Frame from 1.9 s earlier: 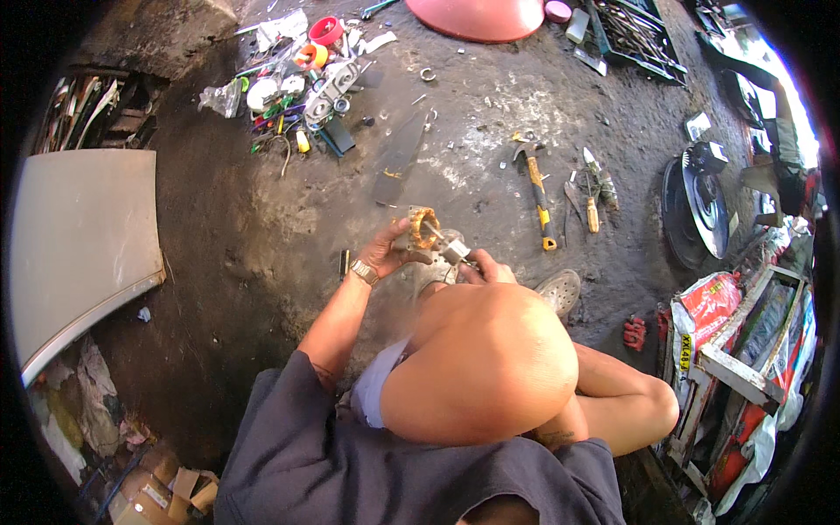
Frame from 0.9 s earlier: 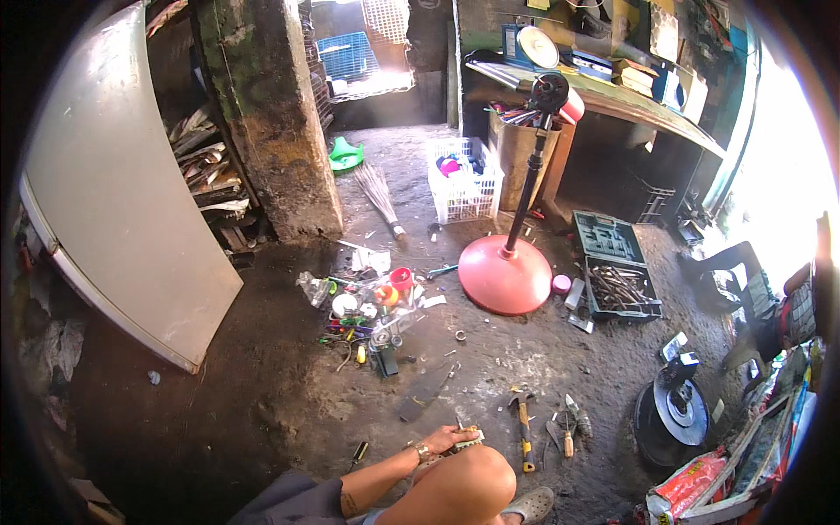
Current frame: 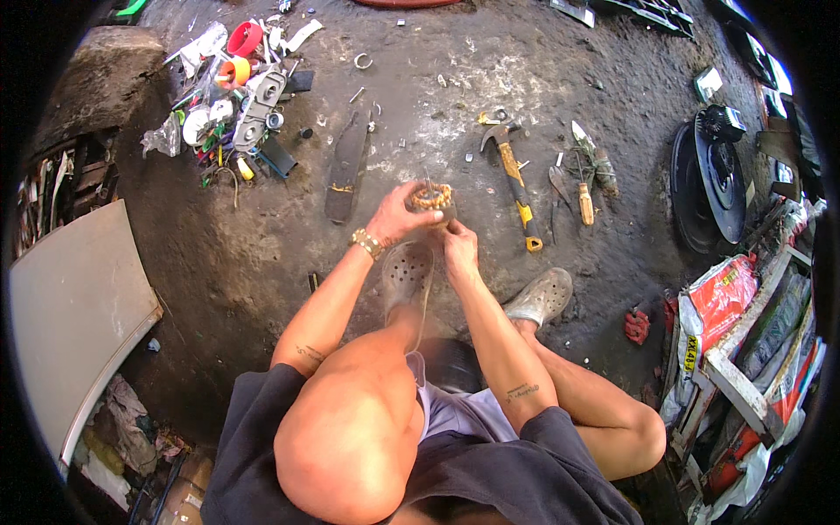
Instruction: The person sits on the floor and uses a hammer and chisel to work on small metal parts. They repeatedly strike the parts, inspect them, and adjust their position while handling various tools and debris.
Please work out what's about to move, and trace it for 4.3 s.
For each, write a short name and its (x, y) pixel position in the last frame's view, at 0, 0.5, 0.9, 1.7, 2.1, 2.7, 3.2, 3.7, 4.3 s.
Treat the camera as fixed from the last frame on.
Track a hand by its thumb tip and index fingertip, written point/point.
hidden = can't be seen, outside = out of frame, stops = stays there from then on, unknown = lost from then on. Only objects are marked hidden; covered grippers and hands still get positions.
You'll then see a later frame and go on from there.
motor stator with copper windings: (430, 199) (440, 166) (439, 166) (449, 169) stops
metal rotor with shaft: (436, 217) (440, 184) (438, 183) (448, 188) hidden hidden hidden hidden hidden
knife with olive cloth-wrapped handle: (596, 157) (596, 157) (596, 157) (614, 153) (498, 177) (489, 382) (222, 385) hidden hidden
left hand: (439, 217)/(426, 189) (436, 175)/(421, 148) (437, 183)/(424, 148) (428, 190)/(420, 170) (507, 147)/(522, 161) (524, 325)/(562, 294) (252, 359)/(257, 328) (383, 402)/(389, 403) (381, 418)/(372, 422)
right hand: (434, 224)/(431, 215) (433, 193)/(433, 188) (436, 194)/(433, 194) (596, 159)/(611, 156) (493, 213)/(497, 174) (495, 346)/(505, 268) (622, 265)/(637, 152) (463, 137)/(460, 117) (495, 138)/(493, 112)

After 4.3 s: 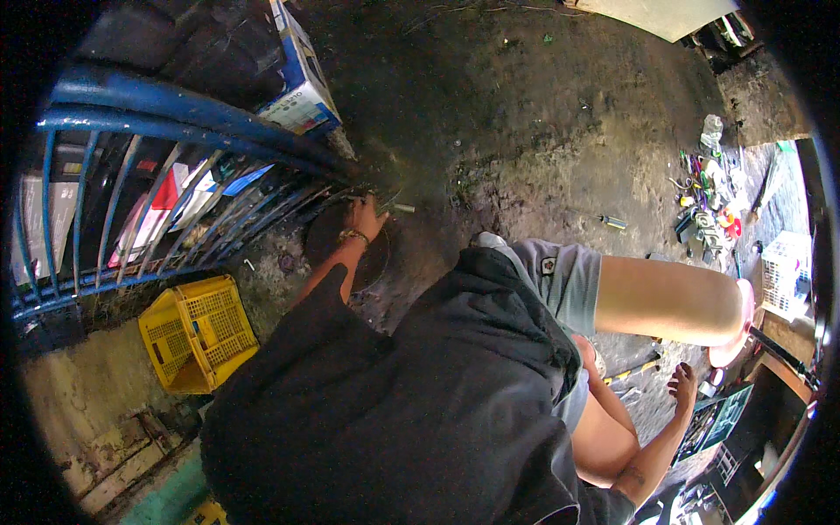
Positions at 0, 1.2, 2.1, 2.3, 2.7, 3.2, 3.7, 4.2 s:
knife with olive cloth-wrapped handle: hidden (503, 281) (503, 281) (503, 281) (503, 281) (465, 190) (450, 158) (442, 142)
knife with black-wrapped handle and shiny blade: (383, 207) (651, 109) (728, 223) (727, 225) (713, 220) (604, 144) (383, 196) hidden
left hand: (380, 211)/(364, 195) (630, 64)/(614, 71) (750, 205)/(747, 193) (747, 207)/(745, 193) (743, 153)/(731, 164) (594, 173)/(593, 153) (360, 218)/(360, 194) (445, 141)/(455, 159)
right hand: (676, 362)/(678, 358) (720, 339)/(752, 331) (697, 264)/(703, 222) (693, 268)/(701, 227) (679, 262)/(692, 223) (653, 211)/(650, 196) (714, 257)/(708, 232) (704, 443)/(713, 428)

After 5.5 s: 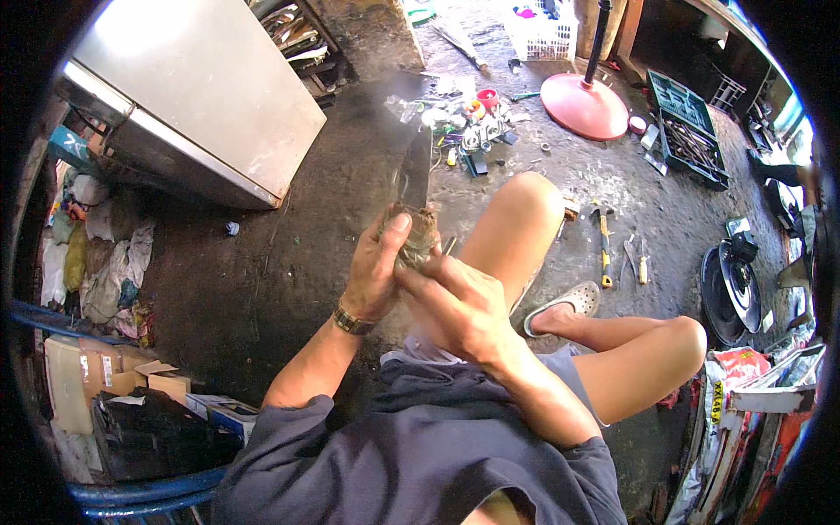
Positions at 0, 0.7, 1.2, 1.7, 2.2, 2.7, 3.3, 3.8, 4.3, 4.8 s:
knife with olive cloth-wrapped handle: (416, 214) (435, 235) (430, 267) (414, 144) (537, 111) (539, 205) (541, 214) stops
claw hammer with yellow and black handle: (605, 244) (605, 244) (605, 244) (605, 244) (605, 244) (601, 246) (602, 214) (610, 216) (629, 225) (579, 227)
left hand: (401, 216)/(429, 217) (430, 247)/(440, 236) (403, 252)/(450, 279) (374, 146)/(399, 146) (527, 123)/(522, 126) (540, 201)/(536, 193) (541, 211)/(542, 203) stops
right hand: (421, 293)/(412, 277) (463, 219)/(460, 216) (458, 231)/(447, 199) (541, 264)/(533, 250) (648, 258)/(644, 254) (597, 279)/(609, 268) (587, 235)/(591, 236) (590, 233)/(596, 236) (591, 228)/(598, 230) (575, 245)/(585, 252)

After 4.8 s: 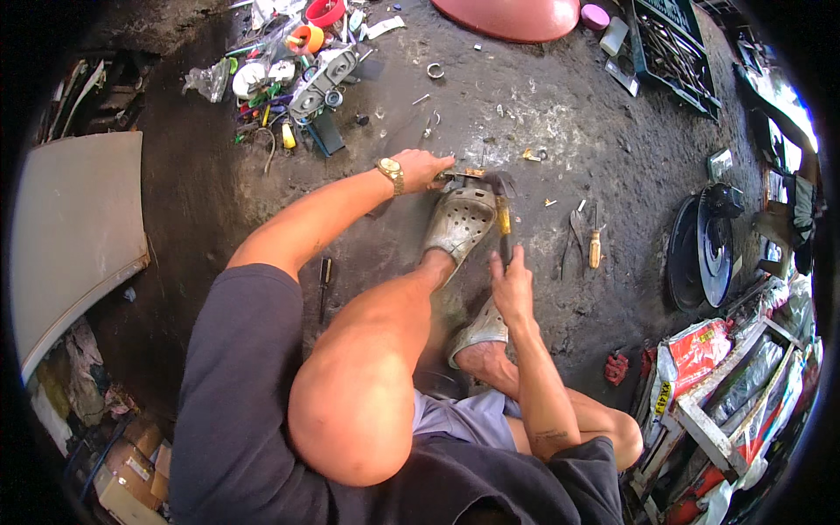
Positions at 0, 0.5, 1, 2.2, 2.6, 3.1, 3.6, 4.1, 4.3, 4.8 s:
knife with olive cloth-wrapped handle: (448, 173) (446, 178) (452, 173) (462, 175) (465, 176) (457, 177) (457, 176) (463, 176) (453, 171) (456, 175)
claw hammer with yellow and black handle: (504, 222) (551, 217) (584, 267) (552, 250) (511, 224) (577, 228) (648, 296) (512, 225) (627, 255) (503, 224)
right hand: (498, 257)/(513, 258) (516, 250)/(528, 251) (517, 253)/(524, 255) (516, 286)/(521, 283) (501, 251)/(503, 256) (544, 255)/(543, 256) (562, 254)/(560, 258) (506, 250)/(516, 256) (534, 248)/(538, 250) (490, 257)/(502, 259)

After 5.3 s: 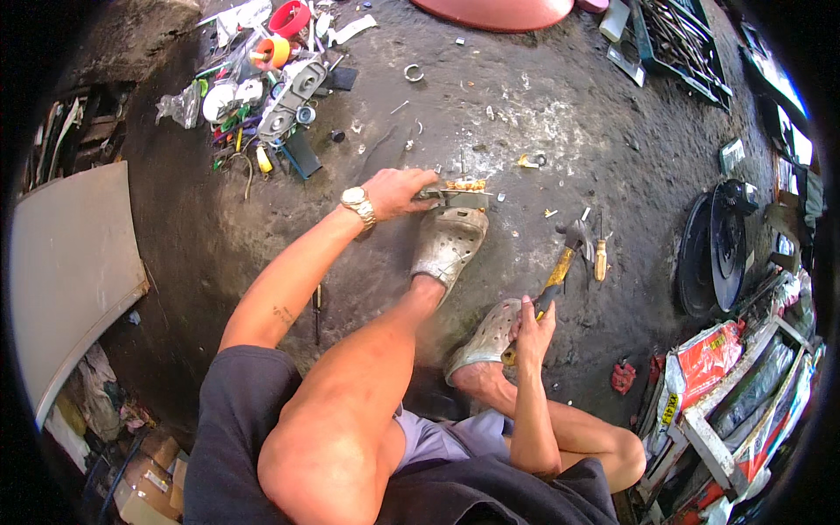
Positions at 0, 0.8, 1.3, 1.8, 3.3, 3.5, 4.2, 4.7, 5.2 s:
claw hammer with yellow and black handle: (559, 270) (538, 245) (493, 151) (543, 237) (518, 288) (518, 288) (518, 288) (521, 291) (547, 264)
left hand: (431, 199)/(428, 177) (428, 202)/(425, 183) (425, 203)/(427, 182) (421, 203)/(425, 181) (411, 200)/(426, 177) (416, 202)/(429, 181) (417, 207)/(427, 185) (423, 197)/(426, 176) (451, 203)/(432, 184)
right hand: (526, 298)/(532, 303) (518, 277)/(521, 283) (535, 164)/(534, 153) (533, 275)/(543, 263) (495, 176)/(498, 167) (457, 163)/(469, 162) (471, 160)/(477, 162) (542, 300)/(542, 282) (530, 299)/(540, 301)

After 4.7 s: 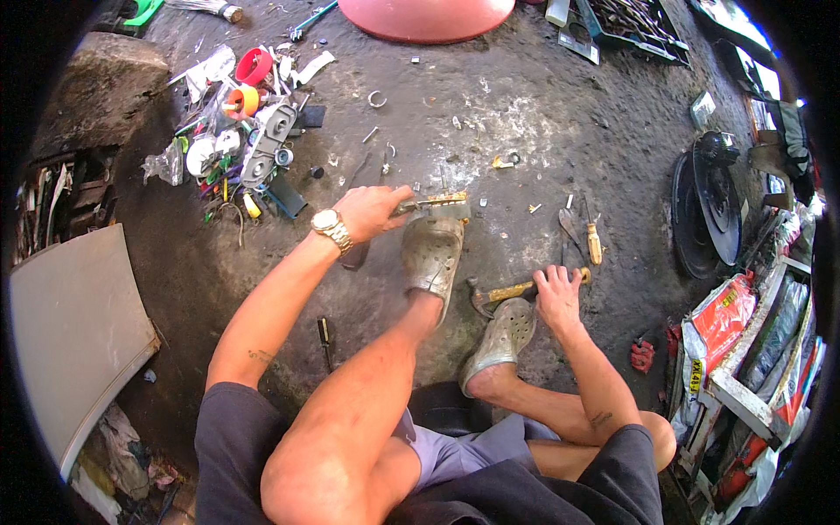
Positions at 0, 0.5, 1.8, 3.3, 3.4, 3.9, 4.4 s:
knife with olive cloth-wrapped handle: (407, 206) (424, 205) (432, 201) (421, 202) (425, 204) (404, 212) (390, 194)
claw hammer with yellow and black handle: (517, 289) (535, 256) (518, 250) (616, 260) (567, 277) (544, 249) (534, 210)
left hand: (405, 217)/(405, 196) (433, 218)/(412, 203) (427, 219)/(414, 198) (420, 217)/(404, 198) (422, 218)/(406, 198) (412, 219)/(398, 205) (402, 195)/(387, 191)
right hand: (543, 295)/(540, 277) (529, 295)/(539, 296) (487, 280)/(491, 277) (524, 271)/(525, 271) (502, 279)/(506, 276) (539, 283)/(555, 277) (432, 177)/(439, 173)

